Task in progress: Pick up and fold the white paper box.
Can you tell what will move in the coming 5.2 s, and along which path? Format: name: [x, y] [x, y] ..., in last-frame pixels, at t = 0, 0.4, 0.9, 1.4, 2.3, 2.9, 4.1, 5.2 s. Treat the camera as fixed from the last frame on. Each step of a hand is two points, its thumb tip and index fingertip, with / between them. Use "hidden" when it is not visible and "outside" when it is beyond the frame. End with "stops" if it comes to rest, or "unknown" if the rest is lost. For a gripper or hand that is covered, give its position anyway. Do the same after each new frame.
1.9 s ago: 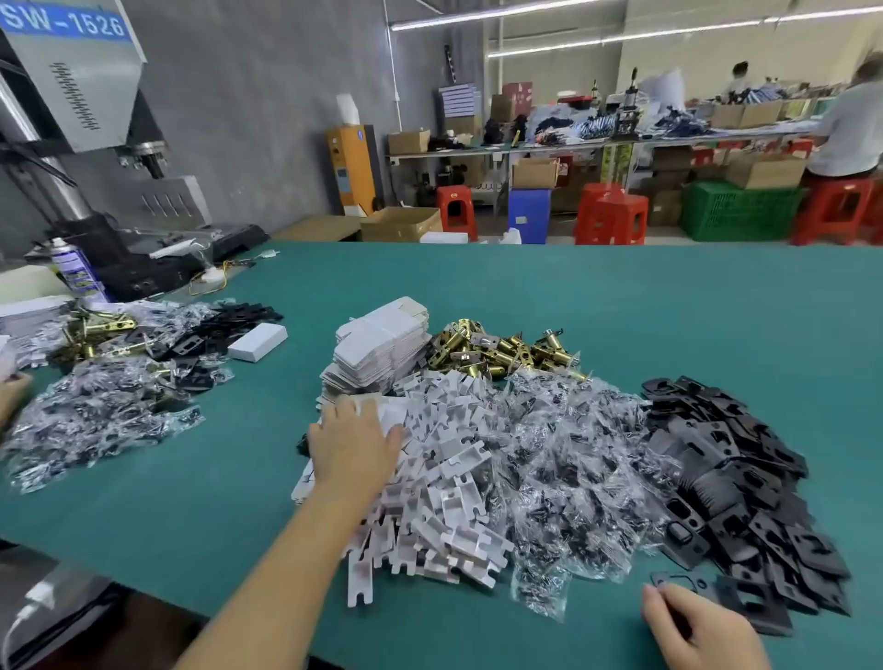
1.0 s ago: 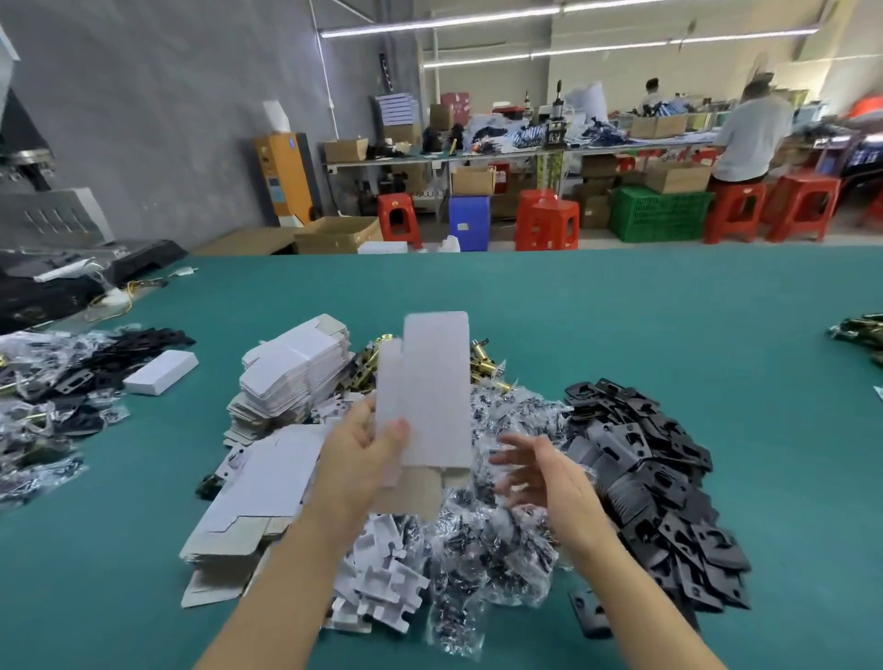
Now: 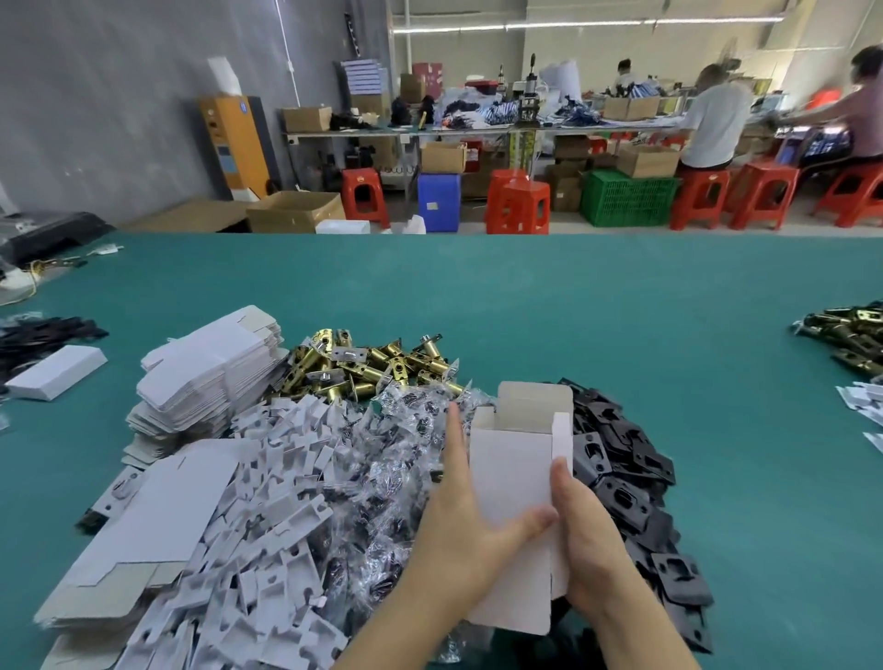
white paper box: [521, 504] [495, 524] [440, 559] [446, 563] [480, 568] [500, 563] [480, 575] [480, 564]
left hand: [562, 515]/[451, 397] [493, 476]/[487, 448] [441, 493]/[445, 467] [435, 497]/[418, 451] [445, 493]/[454, 489] [455, 477]/[468, 489] [456, 461]/[452, 490] [440, 458]/[461, 472]
right hand: [544, 468]/[499, 463] [505, 479]/[536, 415] [480, 509]/[469, 481] [484, 507]/[471, 496] [485, 503]/[483, 485] [498, 497]/[502, 468] [479, 504]/[468, 475] [462, 520]/[449, 474]

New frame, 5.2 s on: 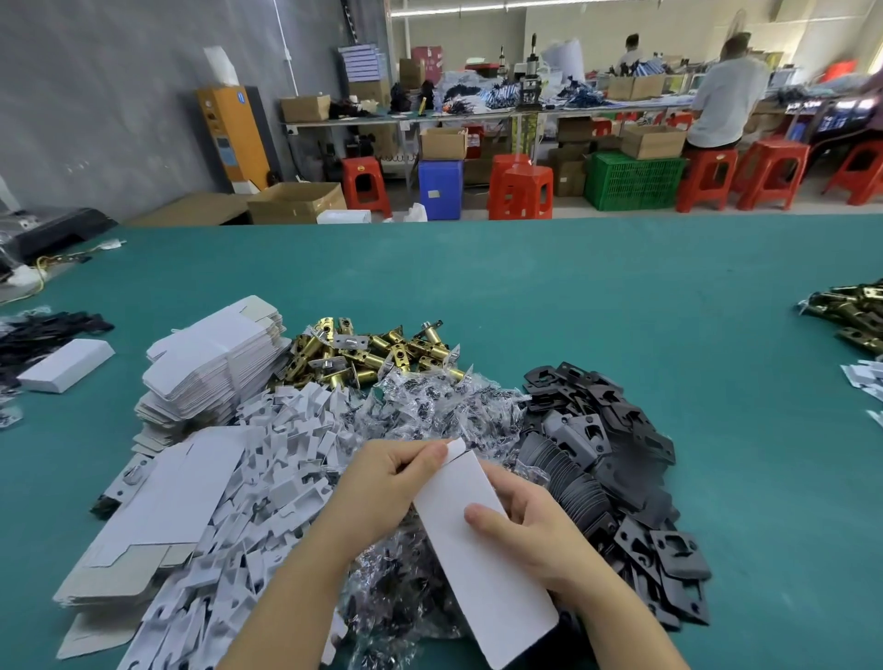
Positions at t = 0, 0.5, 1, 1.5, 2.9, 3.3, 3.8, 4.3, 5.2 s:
white paper box: [479, 541] [477, 547] [475, 548] [480, 545] [472, 550] [480, 567] [492, 555] [496, 566] [502, 462]
left hand: [439, 441]/[460, 454] [444, 448]/[466, 454] [448, 449]/[465, 462] [440, 450]/[468, 435] [432, 455]/[465, 451] [465, 480]/[485, 453] [441, 452]/[471, 451] [460, 478]/[477, 458] [491, 511]/[499, 495]
right hand: [460, 499]/[448, 456] [456, 511]/[446, 462] [454, 522]/[444, 467] [459, 518]/[452, 460] [447, 540]/[463, 441] [446, 524]/[463, 442] [491, 475]/[481, 453] [486, 478]/[482, 464] [490, 482]/[486, 445]

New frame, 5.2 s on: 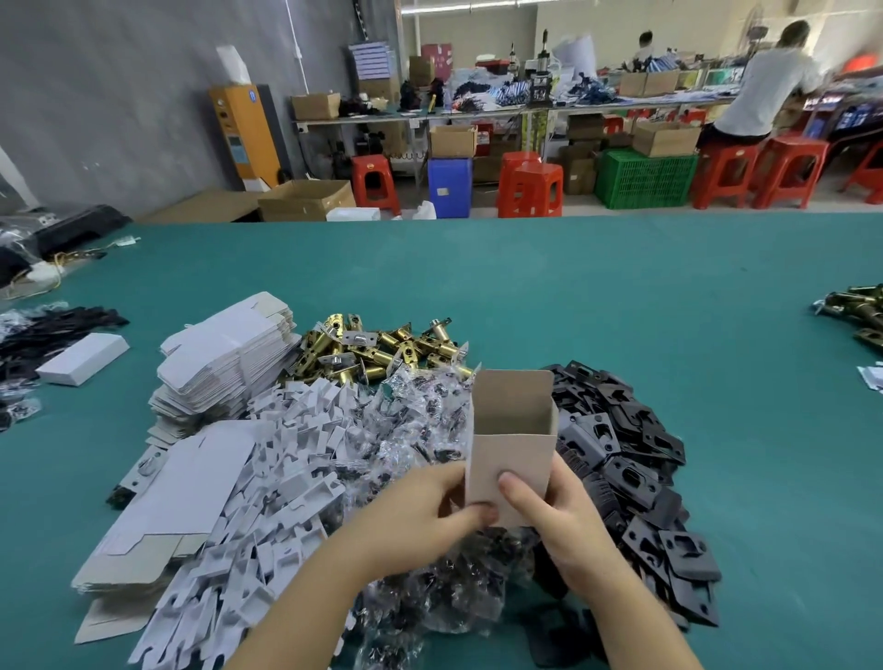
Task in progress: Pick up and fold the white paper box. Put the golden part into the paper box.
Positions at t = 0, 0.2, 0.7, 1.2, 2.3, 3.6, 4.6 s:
white paper box: [510, 459] [517, 452] [524, 445] [524, 448] [501, 460] [504, 458] [488, 468]
golden latch part: hidden hidden [436, 341] [437, 331] [450, 427] [493, 404] hidden
left hand: [499, 507]/[506, 492] [500, 464]/[479, 484] [462, 344]/[443, 350] [433, 327]/[431, 335] [458, 386]/[451, 393] [506, 404]/[507, 401] [321, 429]/[323, 420]
right hand: [499, 478]/[494, 442] [503, 464]/[509, 436] [512, 461]/[516, 435] [515, 457]/[516, 434] [492, 477]/[491, 446] [490, 476]/[491, 440] [480, 495]/[494, 462]

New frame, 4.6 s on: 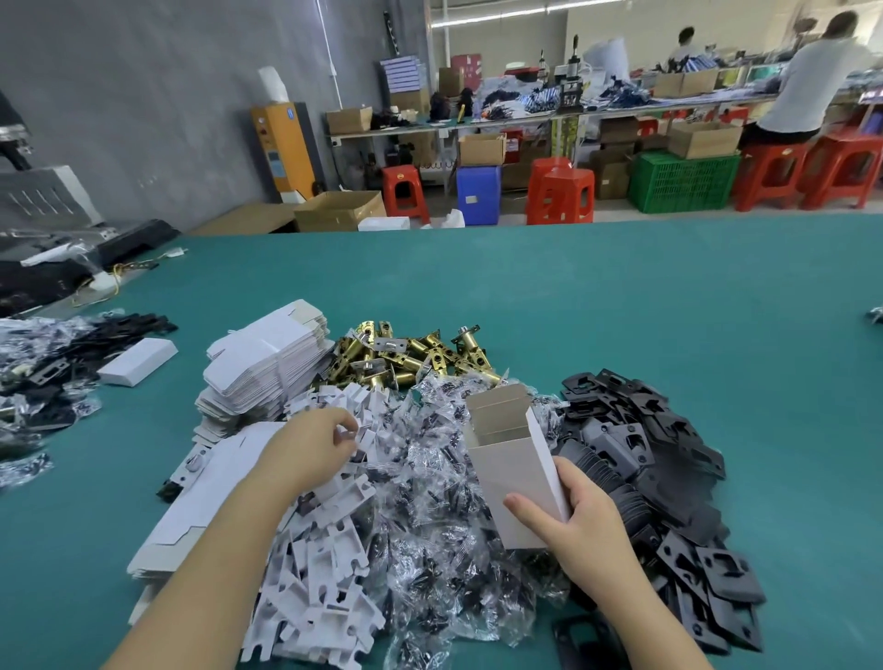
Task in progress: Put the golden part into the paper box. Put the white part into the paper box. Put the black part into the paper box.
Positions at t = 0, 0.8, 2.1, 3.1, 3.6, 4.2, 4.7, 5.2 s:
white paper box: [516, 475] [514, 476] [513, 476] [515, 477] [522, 478] [534, 465] [645, 431] [639, 432]
white plastic part: hidden [352, 420] [364, 393] [489, 411] hidden hidden hidden hidden
left hand: [352, 432]/[355, 423] [353, 424]/[356, 399] [373, 392]/[379, 382] [490, 394]/[495, 394] [512, 416]/[525, 423] [479, 366]/[489, 366] [586, 428]/[590, 421] [597, 429]/[597, 436]
right hand: [508, 502]/[522, 470] [504, 501]/[518, 474] [504, 504]/[515, 471] [506, 500]/[515, 470] [504, 498]/[515, 470] [530, 481]/[535, 456] [640, 440]/[650, 431] [635, 437]/[642, 431]

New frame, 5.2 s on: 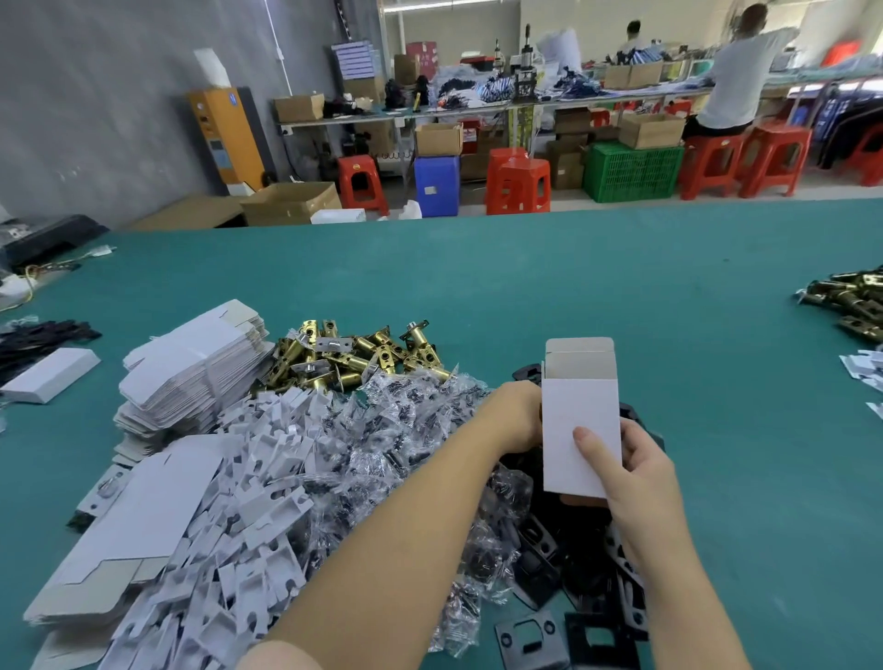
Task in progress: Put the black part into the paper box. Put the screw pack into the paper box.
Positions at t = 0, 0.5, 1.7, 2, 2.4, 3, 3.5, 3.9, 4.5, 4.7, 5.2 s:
white paper box: [581, 424] [576, 425] [561, 428] [553, 433] [518, 446] [499, 456] [497, 457] [477, 467] [479, 472] [485, 468] [515, 443]
black strike plate: hidden hidden [490, 432] [465, 422] [407, 469] [395, 419] [404, 441] [430, 396] hidden hidden hidden
left hand: [543, 422]/[544, 428] [549, 416]/[549, 418] [481, 420]/[474, 421] [445, 409]/[449, 402] [417, 468]/[421, 459] [392, 426]/[391, 387] [391, 454]/[407, 422] [408, 389]/[417, 380] [464, 419]/[489, 420] [471, 419]/[492, 426] [392, 368]/[412, 369]
right hand: [576, 430]/[584, 422] [571, 429]/[576, 420] [561, 441]/[560, 421] [551, 445]/[550, 423] [518, 463]/[518, 433] [497, 474]/[499, 447] [497, 472]/[497, 445] [476, 488]/[478, 451] [472, 490]/[474, 457] [477, 487]/[479, 457] [500, 464]/[505, 432]

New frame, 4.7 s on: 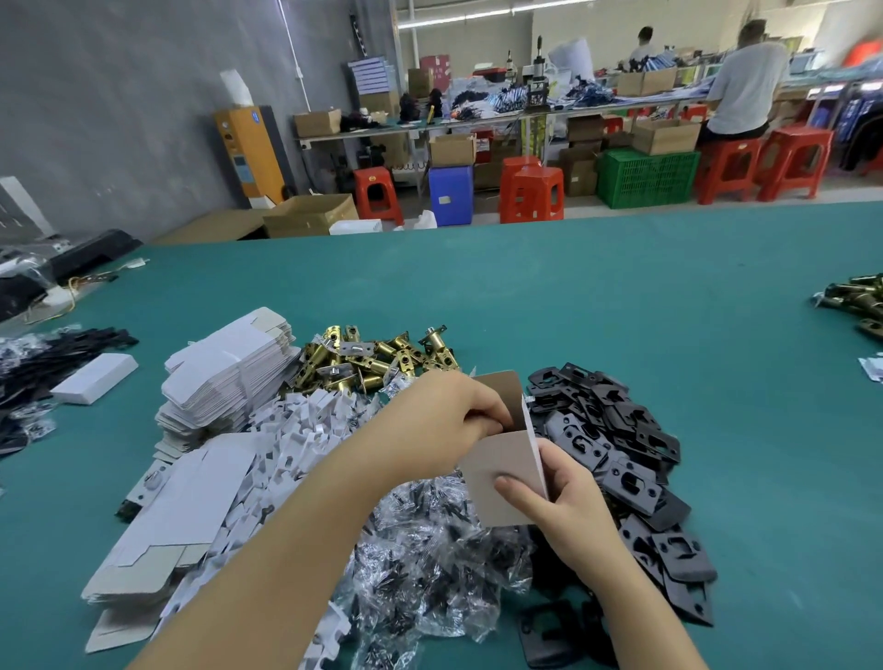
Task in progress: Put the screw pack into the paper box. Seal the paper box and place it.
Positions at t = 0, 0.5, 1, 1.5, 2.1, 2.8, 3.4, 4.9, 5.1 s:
white paper box: [504, 461] [532, 438] [528, 440] [509, 446] [495, 455] [498, 464] [493, 457] [472, 479] [471, 480]
clear screw pack: hidden hidden hidden [414, 451] [422, 382] hidden hidden hidden hidden
left hand: [491, 415]/[510, 423] [415, 368]/[434, 369] [413, 454]/[419, 432] [416, 436]/[418, 442] [407, 363]/[413, 367] [500, 391]/[487, 397] [459, 442]/[466, 389] [440, 435]/[432, 416] [443, 438]/[466, 415]
right hand: [497, 479]/[498, 452] [519, 457]/[522, 429] [521, 454]/[524, 429] [497, 476]/[510, 440] [488, 486]/[495, 445] [479, 490]/[485, 455] [492, 468]/[485, 436] stops

